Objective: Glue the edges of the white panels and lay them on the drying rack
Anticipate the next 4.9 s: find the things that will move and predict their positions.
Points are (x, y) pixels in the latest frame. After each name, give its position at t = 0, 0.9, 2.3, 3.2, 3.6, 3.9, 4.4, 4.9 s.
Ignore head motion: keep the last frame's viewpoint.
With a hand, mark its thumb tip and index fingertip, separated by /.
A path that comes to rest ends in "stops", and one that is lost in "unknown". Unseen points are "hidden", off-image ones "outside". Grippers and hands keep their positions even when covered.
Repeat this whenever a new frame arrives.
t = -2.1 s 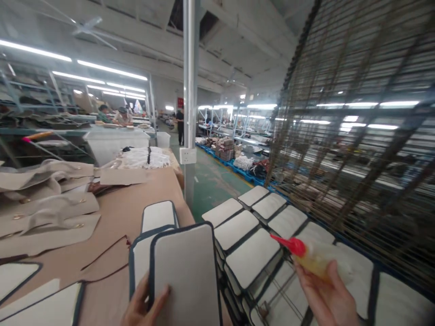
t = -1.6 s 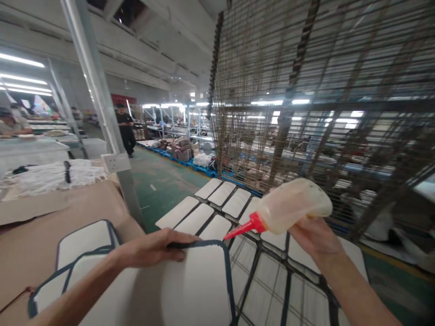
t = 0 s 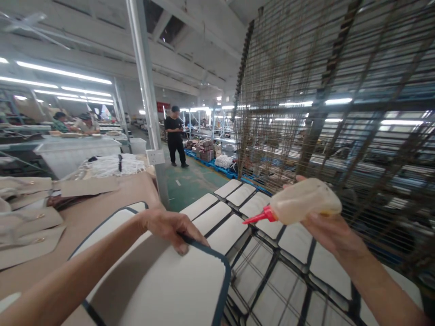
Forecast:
white panel with dark blue border: (158, 288) (161, 282) (153, 282) (147, 286) (151, 282) (153, 279) (151, 272) (162, 260)
glue bottle with red nozzle: (302, 201) (264, 197) (269, 203) (275, 210) (282, 221) (279, 224) (277, 231) (280, 229)
left hand: (184, 265)/(213, 256) (185, 258)/(217, 252) (180, 255)/(210, 246) (182, 250)/(206, 245) unknown
right hand: (304, 211)/(298, 179) (273, 201)/(258, 179) (275, 209)/(270, 186) (282, 216)/(272, 185) (287, 228)/(279, 199) (285, 230)/(279, 198) (280, 238)/(271, 207) (283, 236)/(276, 209)

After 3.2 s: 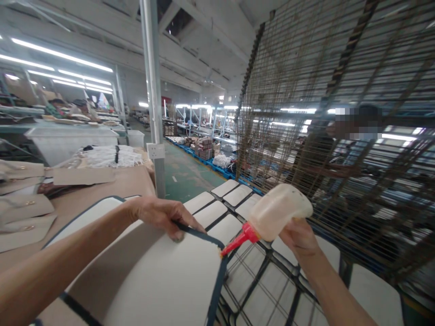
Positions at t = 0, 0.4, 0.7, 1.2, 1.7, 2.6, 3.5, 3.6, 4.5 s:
white panel with dark blue border: (150, 279) (152, 275) (154, 272) (151, 265) (160, 254) (192, 241) (197, 239) (196, 239) (197, 235)
glue bottle with red nozzle: (277, 212) (283, 223) (280, 226) (276, 232) (279, 230) (287, 227) (281, 229) (280, 230) (279, 246)
right hand: (285, 218)/(275, 188) (288, 230)/(280, 202) (286, 232)/(280, 201) (281, 240)/(271, 209) (283, 237)/(276, 211) (288, 228)/(297, 214) (282, 232)/(286, 213) (282, 233)/(286, 214) (282, 251)/(281, 221)

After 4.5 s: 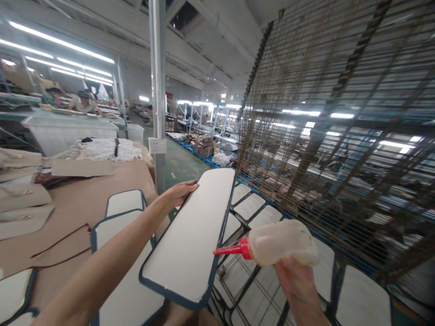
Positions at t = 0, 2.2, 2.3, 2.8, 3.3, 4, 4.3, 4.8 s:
white panel with dark blue border: (197, 231) (198, 208) (201, 208) (209, 205) (218, 203) (233, 206) (213, 216) (197, 213)
glue bottle with red nozzle: (281, 244) (277, 257) (272, 257) (285, 242) (248, 226) (263, 224) (255, 232) (311, 224)
left hand: (202, 187)/(201, 180) (180, 189)/(182, 183) unknown
right hand: (284, 249)/(283, 220) (269, 259)/(287, 247) (268, 260)/(284, 250) (291, 245)/(292, 235) (255, 227)/(250, 222) (271, 226)/(265, 221) (265, 232)/(257, 224) (319, 228)/(315, 218)

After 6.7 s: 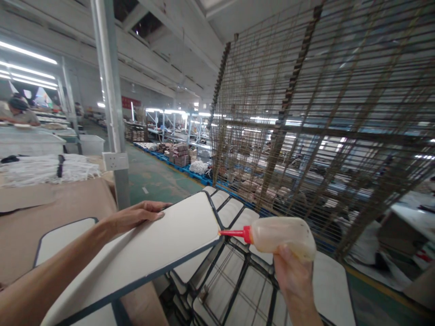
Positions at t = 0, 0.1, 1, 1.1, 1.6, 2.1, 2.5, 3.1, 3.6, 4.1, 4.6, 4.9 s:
white panel with dark blue border: (151, 254) (151, 253) (168, 256) (168, 257) (171, 257) (174, 255) (177, 246) (178, 233) (175, 227) (177, 228) (177, 230) (178, 239)
glue bottle with red nozzle: (281, 238) (280, 238) (268, 239) (265, 240) (258, 244) (253, 246) (250, 250) (245, 258) (238, 267) (249, 240) (235, 260) (249, 235)
left hand: (165, 217)/(177, 209) (166, 218)/(178, 210) (174, 222)/(182, 214) (174, 222)/(182, 214) (175, 221)/(183, 213) (178, 217)/(183, 211) (180, 210)/(183, 208) (181, 202)/(182, 201) (178, 199)/(177, 198) (179, 200)/(178, 198) (179, 200)/(177, 198) (181, 204)/(178, 203)
right hand: (279, 240)/(285, 221) (277, 240)/(285, 224) (264, 240)/(278, 225) (263, 242)/(276, 226) (256, 246)/(268, 226) (252, 249)/(263, 227) (250, 253)/(258, 229) (244, 262)/(251, 234) (240, 274)/(247, 243) (247, 241)/(258, 221) (236, 268)/(244, 241) (246, 239)/(254, 221)

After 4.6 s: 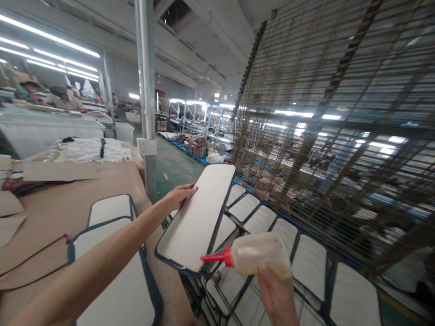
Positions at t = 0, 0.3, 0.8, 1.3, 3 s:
white panel with dark blue border: (199, 216) (201, 224) (208, 241) (207, 246) (192, 241)
glue bottle with red nozzle: (259, 254) (276, 233) (269, 219) (277, 219) (260, 218)
left hand: (203, 188)/(200, 186) (206, 192)/(201, 191) (211, 215)/(213, 212) (206, 230)/(213, 215) (197, 221)/(208, 208)
right hand: (260, 263)/(267, 238) (275, 237)/(282, 220) (272, 220)/(278, 212) (280, 218)/(280, 215) (256, 225)/(271, 211)

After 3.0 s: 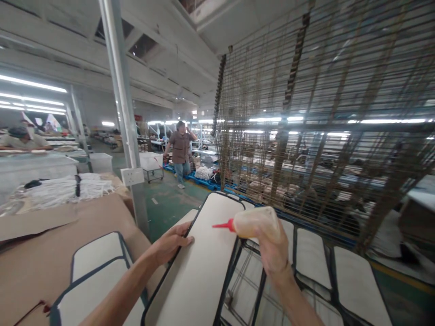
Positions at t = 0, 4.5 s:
white panel with dark blue border: (197, 264) (241, 282)
glue bottle with red nozzle: (255, 224) outside
left hand: (198, 242)/(207, 226) (222, 310)/(222, 307)
right hand: (253, 231)/(263, 215) outside/(429, 322)

